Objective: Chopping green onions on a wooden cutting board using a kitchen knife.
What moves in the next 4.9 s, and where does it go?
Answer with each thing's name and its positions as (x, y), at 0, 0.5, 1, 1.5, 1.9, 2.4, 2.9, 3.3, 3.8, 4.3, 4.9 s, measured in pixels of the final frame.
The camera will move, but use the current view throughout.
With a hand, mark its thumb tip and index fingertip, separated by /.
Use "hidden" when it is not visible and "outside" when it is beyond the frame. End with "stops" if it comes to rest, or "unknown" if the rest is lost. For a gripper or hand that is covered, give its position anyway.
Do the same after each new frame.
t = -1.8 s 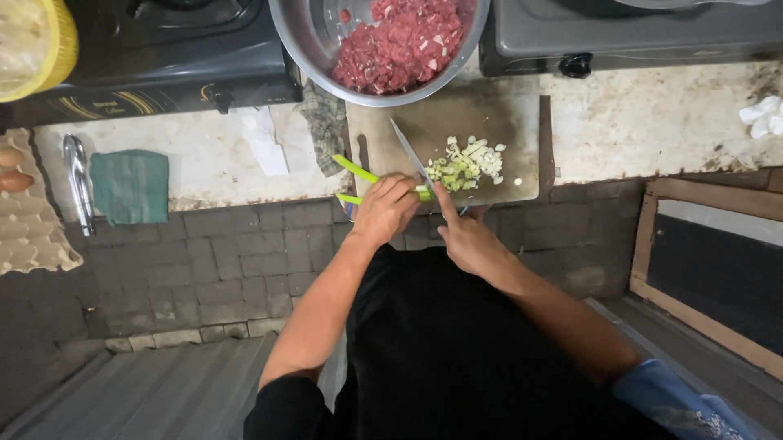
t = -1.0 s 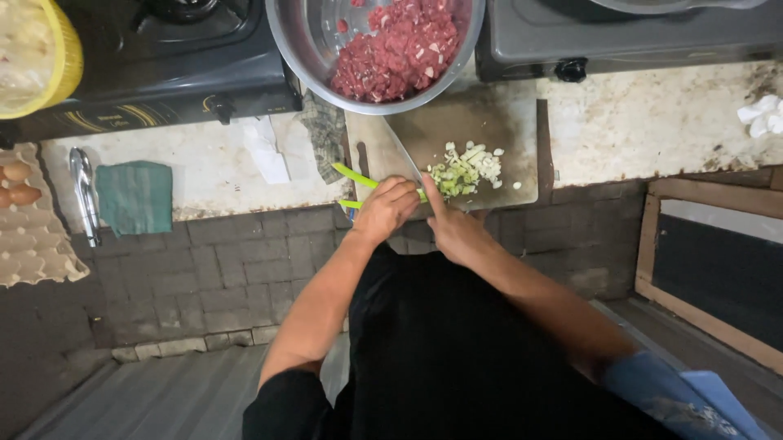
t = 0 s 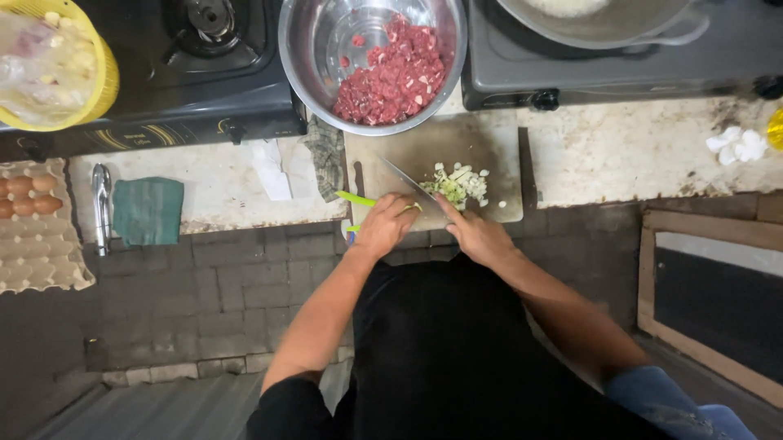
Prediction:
kitchen knife with brown handle: (416, 185) (445, 170) (438, 169) (439, 174) (438, 177) (429, 173) (424, 176) (428, 174) (430, 173) (426, 179) (426, 180)
green onion stalks: (372, 207) (405, 194) (402, 211) (401, 206) (409, 204) (415, 203) (410, 211) stops
left hand: (416, 217)/(418, 212) (453, 205)/(451, 199) (450, 202)/(450, 203) (450, 203)/(448, 203) (441, 209)/(443, 205) (435, 205)/(433, 209) (436, 207)/(433, 210) (439, 218)/(438, 217) (433, 209)/(429, 205) (439, 209)/(434, 212) (438, 211)/(437, 210)
right hand: (448, 229)/(436, 196) (482, 208)/(467, 179) (466, 216)/(451, 181) (466, 227)/(455, 191) (462, 229)/(454, 193) (452, 218)/(441, 185) (446, 222)/(440, 188) (452, 218)/(441, 183) (455, 213)/(444, 176) (446, 226)/(441, 192) (445, 230)/(441, 195)

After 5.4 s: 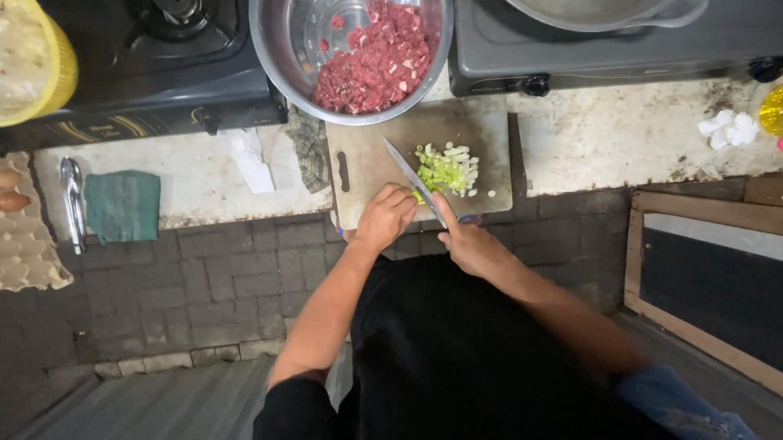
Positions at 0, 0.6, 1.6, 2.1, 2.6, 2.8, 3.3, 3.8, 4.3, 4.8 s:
kitchen knife with brown handle: (416, 182) (416, 183) (406, 173) (404, 175) (397, 169) (398, 171) (396, 172) (395, 173) (391, 175) (385, 174)
green onion stalks: (415, 198) (411, 199) (412, 200) (410, 197) (406, 197) (403, 198) (404, 198) (402, 199) (399, 203) (394, 202)
left hand: (418, 205)/(417, 203) (410, 207)/(408, 202) (415, 205)/(411, 207) (413, 207)/(409, 208) (406, 207)/(405, 208) (402, 202)/(398, 201) (405, 207)/(401, 210) (402, 211)/(402, 211) (398, 210)/(391, 215) (392, 211)/(389, 213)
right hand: (441, 237)/(434, 194) (437, 239)/(434, 195) (428, 234)/(425, 191) (423, 233)/(422, 195) (412, 222)/(413, 183) (416, 232)/(417, 190) (411, 237)/(413, 197) (406, 228)/(409, 188) (403, 224)/(403, 184) (399, 228)/(398, 185)

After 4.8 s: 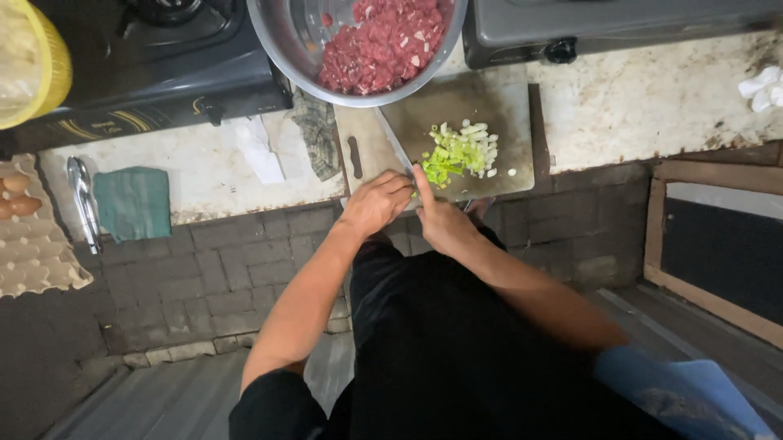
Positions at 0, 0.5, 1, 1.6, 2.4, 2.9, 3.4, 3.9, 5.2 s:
kitchen knife with brown handle: (403, 156) (400, 156) (398, 158) (398, 165) (388, 166) (463, 154) (447, 159) (572, 166) (468, 129)
left hand: (410, 195)/(407, 197) (408, 193)/(404, 195) (406, 197)/(403, 196) (404, 196)/(396, 201) (410, 204)/(407, 204) (423, 181)/(424, 173) (516, 197)/(513, 163) (466, 193)/(430, 142) (474, 136)/(474, 118)
right hand: (419, 213)/(416, 167) (417, 213)/(415, 167) (415, 218)/(415, 171) (409, 231)/(411, 184) (419, 215)/(407, 175) (507, 199)/(512, 174) (514, 201)/(521, 180) (601, 219)/(611, 193) (449, 216)/(454, 187)

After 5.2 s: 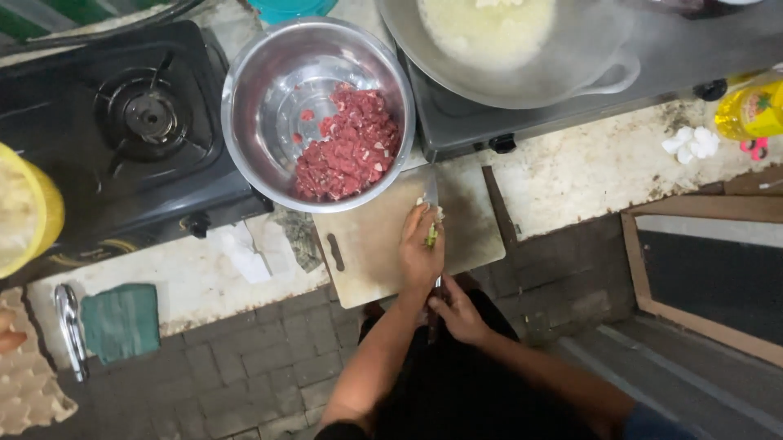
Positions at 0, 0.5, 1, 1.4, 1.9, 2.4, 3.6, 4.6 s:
kitchen knife with brown handle: (434, 214) (469, 228) (564, 41) outside outside outside outside outside
pile of chopped green onion: (432, 226) (454, 250) (536, 6) outside (478, 17) stops
left hand: (439, 226)/(436, 211) (456, 254)/(462, 241) outside outside outside outside outside (581, 18)/outside
right hand: (430, 297)/(431, 268) (409, 333)/(425, 303) (508, 168)/(518, 130) (689, 22)/(660, 9) outside outside (717, 26)/(665, 24) outside

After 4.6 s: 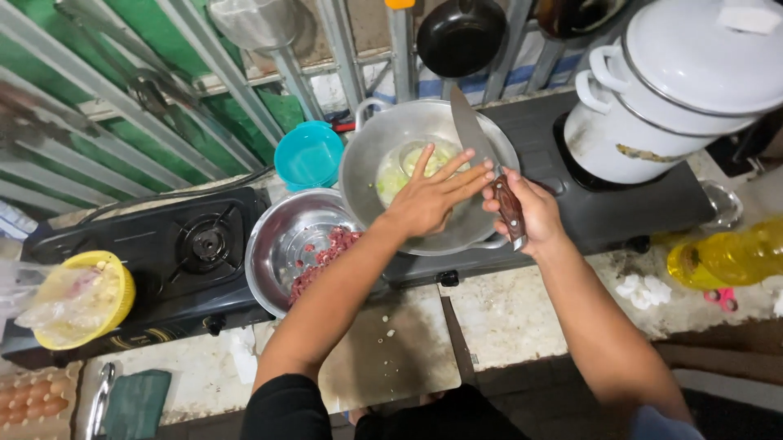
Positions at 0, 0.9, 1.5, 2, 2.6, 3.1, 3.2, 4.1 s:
kitchen knife with brown handle: (480, 149) (476, 372) (427, 397) (397, 409) (374, 354) (511, 352) (526, 360) (533, 302)
left hand: (449, 199)/(490, 176) (373, 310)/(370, 308) (385, 388)/(394, 365) (397, 372)/(381, 342) (371, 340)/(354, 310) (420, 153)/(431, 148) (437, 163)/(416, 149) (428, 136)/(422, 133)
right hand: (512, 173)/(495, 171) (505, 409)/(499, 396) (448, 425)/(442, 420) (411, 438)/(407, 427) (387, 424)/(388, 400) (529, 413)/(531, 391) (546, 417)/(546, 393) (558, 323)/(553, 308)

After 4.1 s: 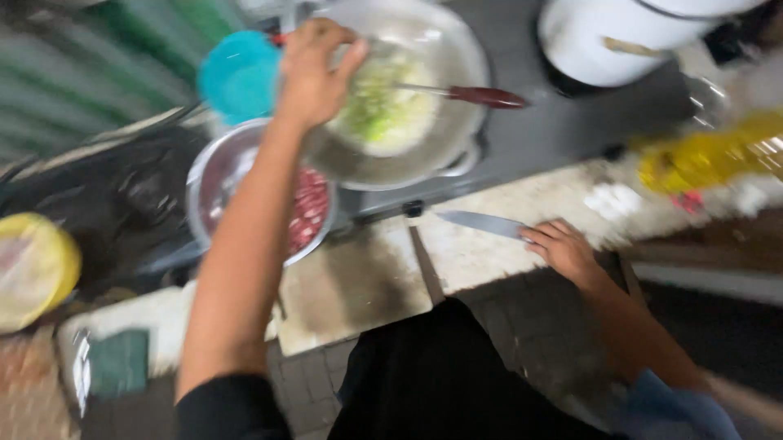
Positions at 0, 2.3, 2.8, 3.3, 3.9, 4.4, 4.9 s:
crumpled white tissue: (613, 200) (342, 324) (336, 278) (287, 396) (281, 436) outside (483, 297)
left hand: (363, 46)/(357, 43) outside outside outside outside outside (332, 437)/(328, 424)
right hand: (527, 245)/(522, 231) (350, 339)/(346, 324) (328, 313)/(327, 306) (290, 393)/(301, 387) outside outside (470, 301)/(476, 289)

